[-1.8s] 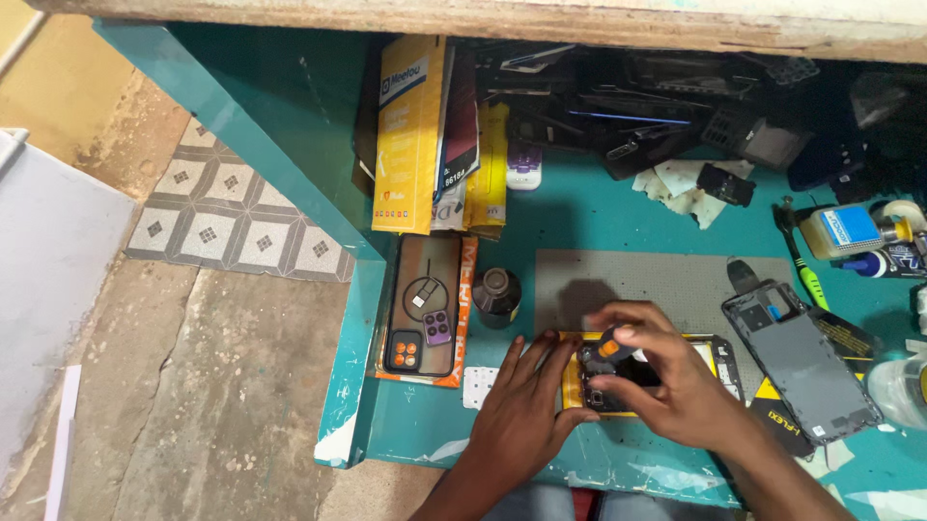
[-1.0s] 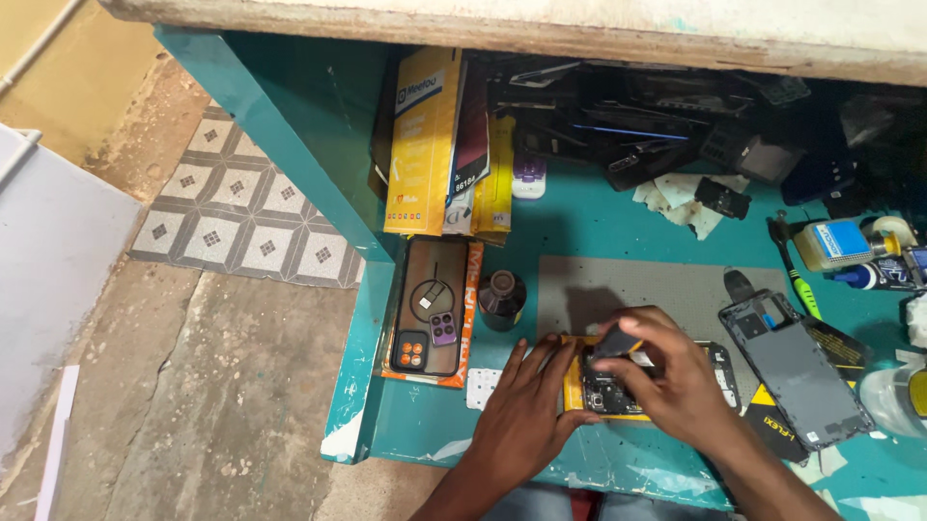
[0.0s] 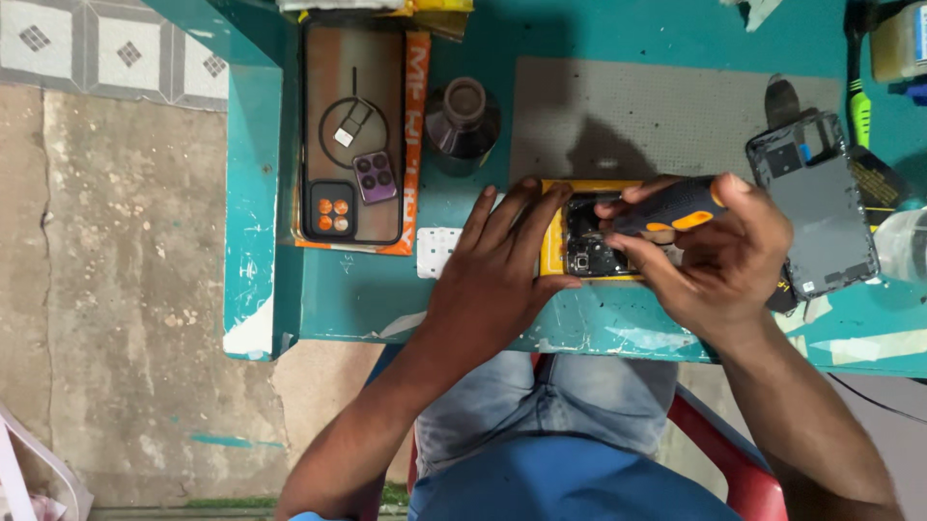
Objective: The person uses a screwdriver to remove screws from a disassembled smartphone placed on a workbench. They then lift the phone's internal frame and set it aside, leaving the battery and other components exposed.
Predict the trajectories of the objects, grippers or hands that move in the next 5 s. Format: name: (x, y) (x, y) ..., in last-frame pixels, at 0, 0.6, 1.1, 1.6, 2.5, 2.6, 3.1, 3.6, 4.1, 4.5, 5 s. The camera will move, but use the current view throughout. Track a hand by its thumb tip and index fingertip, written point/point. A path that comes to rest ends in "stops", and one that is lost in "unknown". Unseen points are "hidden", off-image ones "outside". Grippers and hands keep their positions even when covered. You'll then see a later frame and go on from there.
black and orange screwdriver: (666, 210) (662, 213) (636, 232) (626, 219) (635, 207) (641, 209) (641, 205) (648, 204) (635, 215) (635, 210) (646, 205)
right hand: (621, 244)/(720, 183) (608, 241)/(721, 187) (600, 248)/(647, 213) (637, 231)/(638, 201) (617, 224)/(659, 161) (619, 238)/(659, 189) (602, 241)/(677, 171) (619, 230)/(674, 176) (596, 270)/(671, 201) (595, 238)/(676, 179) (606, 250)/(668, 187)

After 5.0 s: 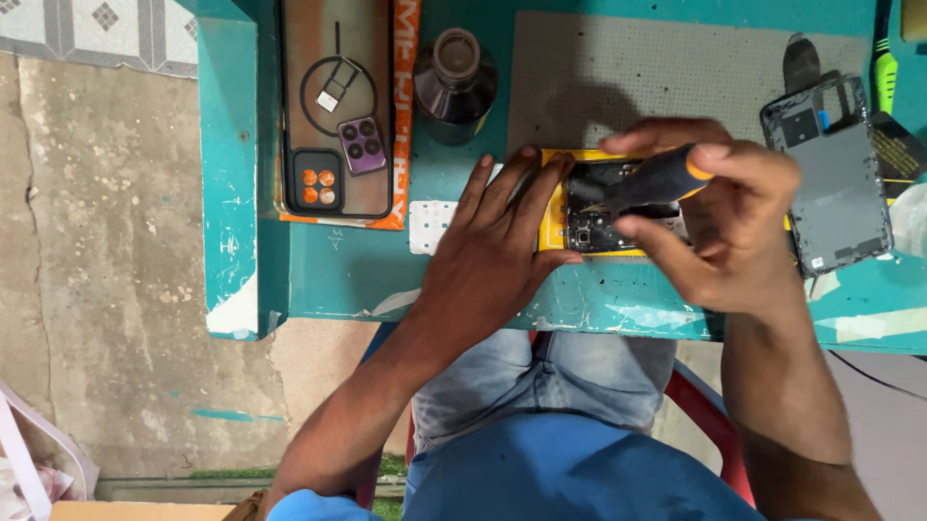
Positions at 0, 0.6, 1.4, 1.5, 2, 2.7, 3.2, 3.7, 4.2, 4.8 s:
black and orange screwdriver: (655, 181) (655, 173) (649, 190) (647, 190) (630, 216) (633, 225) (632, 222) (654, 202) (765, 185) (716, 242)
left hand: (584, 265)/(554, 159) (584, 265)/(555, 158) (581, 271)/(556, 166) (582, 273)/(557, 171) (584, 286)/(555, 188) (587, 289)/(561, 188) (591, 291)/(564, 187) (589, 275)/(565, 167) (586, 259)/(565, 151) (584, 248)/(568, 141)
right hand: (610, 229)/(680, 160) (607, 216)/(682, 133) (614, 242)/(684, 175) (608, 218)/(672, 165) (617, 248)/(647, 188) (612, 253)/(652, 192) (604, 259)/(664, 192) (625, 234)/(691, 176) (681, 221)/(860, 171) (650, 244)/(793, 231)

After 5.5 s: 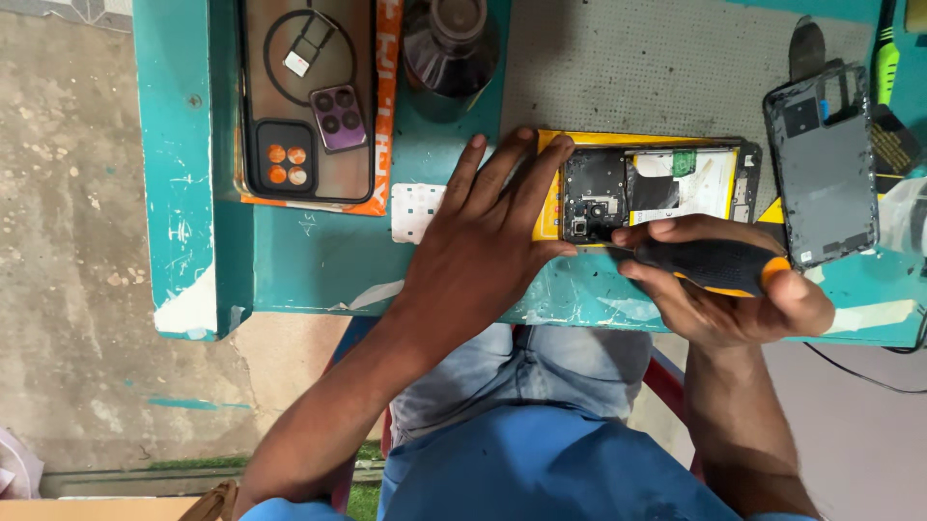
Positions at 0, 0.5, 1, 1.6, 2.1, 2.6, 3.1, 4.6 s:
black and orange screwdriver: (701, 263) (691, 263) (687, 264) (684, 254) (674, 274) (704, 258) (712, 300) (676, 277)
left hand: (575, 259)/(559, 143) (572, 254)/(556, 144) (575, 254)/(555, 144) (570, 260)/(555, 149) (568, 298)/(544, 198) (594, 306)/(573, 202) (599, 309)/(591, 210) (597, 299)/(586, 203)
right hand: (627, 261)/(763, 263) (619, 261)/(749, 257) (620, 267)/(720, 252) (642, 291)/(728, 245) (624, 301)/(734, 259) (670, 266)/(756, 209) (674, 310)/(776, 277) (637, 292)/(687, 252)

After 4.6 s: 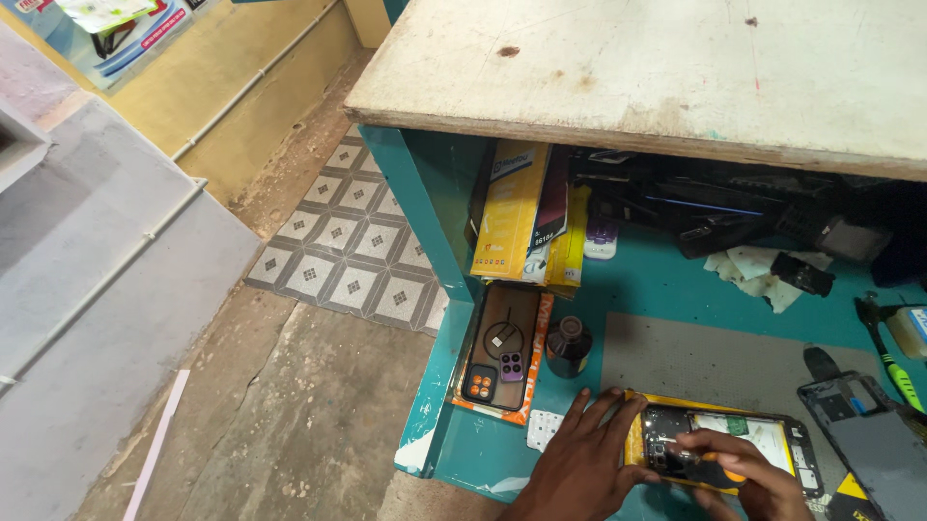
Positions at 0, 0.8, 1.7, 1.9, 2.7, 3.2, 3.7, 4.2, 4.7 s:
black and orange screwdriver: (713, 472) (702, 456) (705, 457) (701, 458) (709, 465) (697, 457) (700, 459) (703, 457) (701, 446)
right hand: (688, 489)/(710, 445) (686, 480)/(711, 433) (689, 475)/(712, 429) (684, 478)/(712, 431) (689, 485)/(721, 433) (686, 470)/(708, 423) (681, 476)/(706, 433) (679, 465)/(716, 424) (685, 460)/(710, 416)

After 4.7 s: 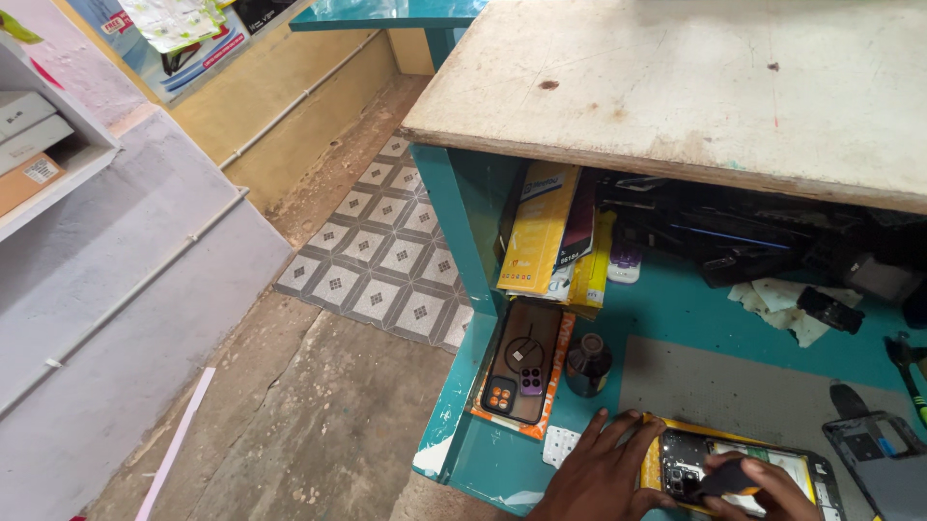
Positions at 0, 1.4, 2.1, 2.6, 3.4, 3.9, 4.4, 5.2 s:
black and orange screwdriver: (723, 480) (734, 475) (755, 463) (740, 465) (703, 462) (706, 460) (696, 467) (707, 493)
left hand: (671, 507)/(653, 423) (663, 502)/(648, 420) (669, 489)/(652, 407) (666, 482)/(650, 400) (663, 476)/(652, 400) (665, 476)/(653, 404) (649, 491)/(649, 419) (650, 517)/(657, 442)
right hand: (705, 495)/(733, 450) (703, 497)/(748, 455) (711, 476)/(783, 447) (688, 461)/(777, 444) (674, 467)/(715, 451) (676, 475)/(717, 451) (685, 493)/(712, 445) (689, 508)/(709, 467)

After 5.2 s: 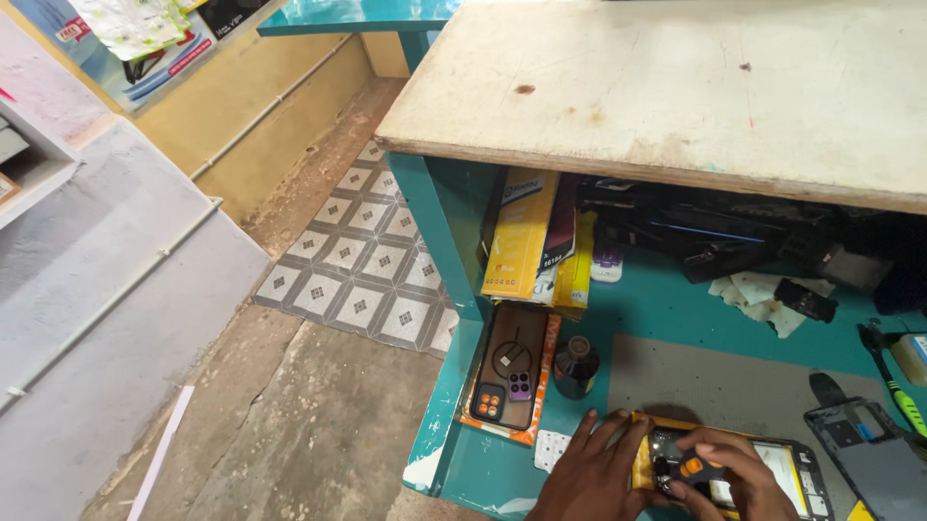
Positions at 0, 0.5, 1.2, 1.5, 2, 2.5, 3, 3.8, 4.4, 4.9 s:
black and orange screwdriver: (692, 469) (688, 477) (690, 478) (690, 471) (699, 473) (694, 479) (702, 457) (706, 441) (705, 448) (708, 455)
left hand: (638, 497)/(641, 422) (648, 504)/(643, 425) (654, 502)/(644, 424) (643, 502)/(640, 426) (653, 502)/(643, 428) (638, 493)/(639, 419) (660, 495)/(640, 410) (661, 485)/(640, 402) (670, 496)/(646, 400) (656, 480)/(646, 398)
right hand: (676, 486)/(694, 443) (679, 486)/(689, 447) (665, 495)/(686, 454) (669, 501)/(688, 455) (684, 493)/(708, 441) (694, 507)/(704, 452) (684, 487)/(718, 443) (676, 465)/(724, 421) (678, 472)/(734, 432) (687, 475)/(717, 440)

